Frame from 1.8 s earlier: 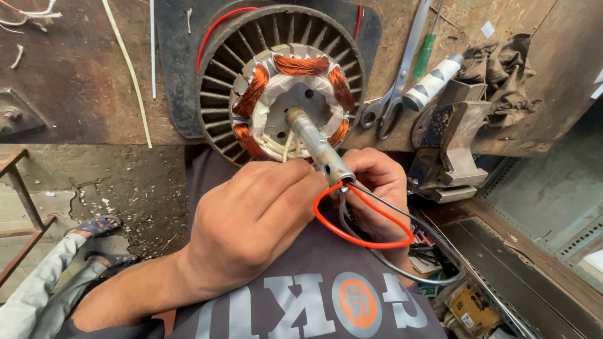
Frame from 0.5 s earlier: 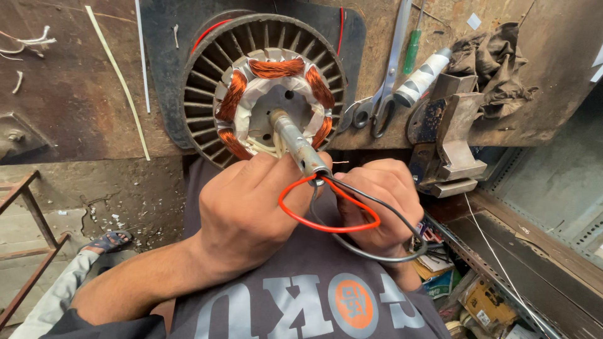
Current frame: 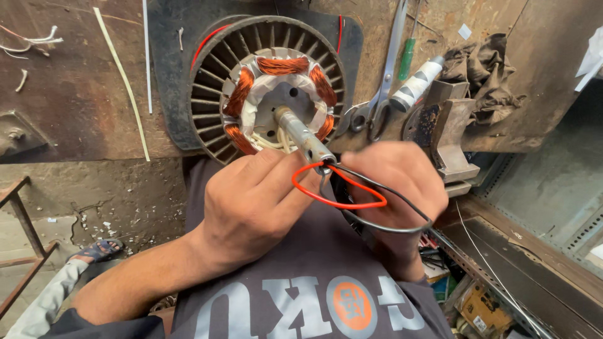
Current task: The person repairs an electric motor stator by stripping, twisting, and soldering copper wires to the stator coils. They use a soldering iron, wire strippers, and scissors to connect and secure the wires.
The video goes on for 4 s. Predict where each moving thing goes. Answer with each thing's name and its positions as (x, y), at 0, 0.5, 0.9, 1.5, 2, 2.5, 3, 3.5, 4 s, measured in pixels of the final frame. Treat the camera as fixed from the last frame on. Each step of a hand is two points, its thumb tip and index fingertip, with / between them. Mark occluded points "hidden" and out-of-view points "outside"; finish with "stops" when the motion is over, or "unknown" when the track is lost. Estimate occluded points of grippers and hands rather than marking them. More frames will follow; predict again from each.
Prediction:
left hand: (308, 187)/(313, 170) (311, 189)/(312, 176) (320, 177)/(312, 167) (312, 181)/(325, 160) (323, 184)/(314, 170) (319, 180)/(321, 169) (314, 184)/(321, 163) stops
right hand: (331, 154)/(340, 144) (333, 164)/(338, 154) (338, 191)/(343, 181) (332, 166)/(336, 155) (329, 188)/(334, 175) (342, 195)/(346, 186) (335, 179)/(340, 171) (333, 183)/(336, 173) (333, 188)/(337, 176)

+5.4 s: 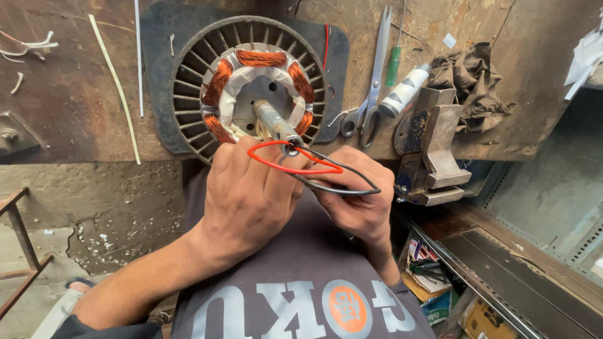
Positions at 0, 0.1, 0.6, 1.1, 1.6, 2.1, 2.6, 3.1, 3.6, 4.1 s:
left hand: (294, 176)/(302, 154) (295, 176)/(302, 157) (292, 176)/(302, 152) (288, 178)/(295, 156) (292, 176)/(297, 155) (292, 177)/(296, 157) (292, 176)/(297, 154) (288, 180)/(289, 157) (288, 175)/(290, 162) (284, 175)/(296, 158)
right hand: (312, 180)/(314, 168) (316, 186)/(322, 175) (309, 176)/(309, 161) (313, 168)/(314, 155) (307, 172)/(307, 157) (312, 174)/(315, 159) (309, 174)/(308, 161) (310, 174)/(321, 156) (326, 153)/(324, 146) (301, 191)/(303, 179)

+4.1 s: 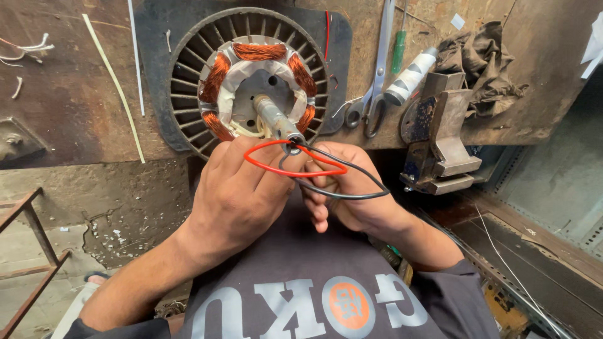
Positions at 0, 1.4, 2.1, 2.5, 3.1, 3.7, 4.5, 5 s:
motor stator with copper coils, shaft and lead wires: (258, 99) (260, 98) (265, 97) (261, 88) (265, 80) (275, 86) (276, 97) (283, 93)
large metal scissors: (379, 76) (379, 76) (383, 74) (391, 100) (313, 179) (397, 97) (408, 74) (408, 74)
left hand: (287, 172)/(299, 154) (285, 172)/(301, 152) (301, 172)/(322, 150) (304, 154)/(311, 149) (305, 146)/(310, 143) (308, 162)/(306, 136) (303, 181)/(307, 154) (298, 175)/(300, 150)
right hand: (306, 187)/(307, 174) (319, 168)/(335, 155) (357, 109)/(389, 83) (365, 148)/(378, 119) (289, 197)/(308, 157) (355, 141)/(399, 110) (337, 152)/(325, 141) (332, 151)/(325, 132)

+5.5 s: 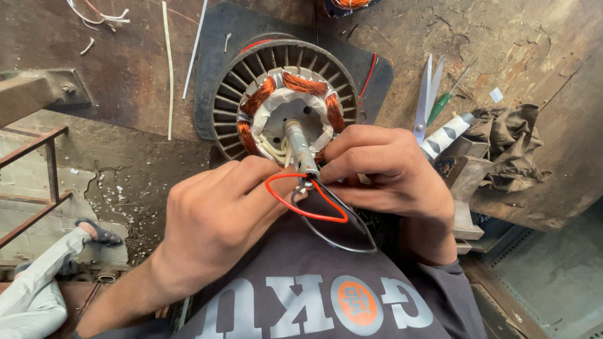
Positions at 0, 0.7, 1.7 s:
motor stator with copper coils, shaft and lead wires: (291, 123) (297, 129) (303, 131)
left hand: (294, 199)/(291, 180) (301, 197)/(297, 186) (302, 203)/(323, 179)
right hand: (332, 193)/(326, 177) (339, 189)/(340, 175) (338, 183)/(342, 170)

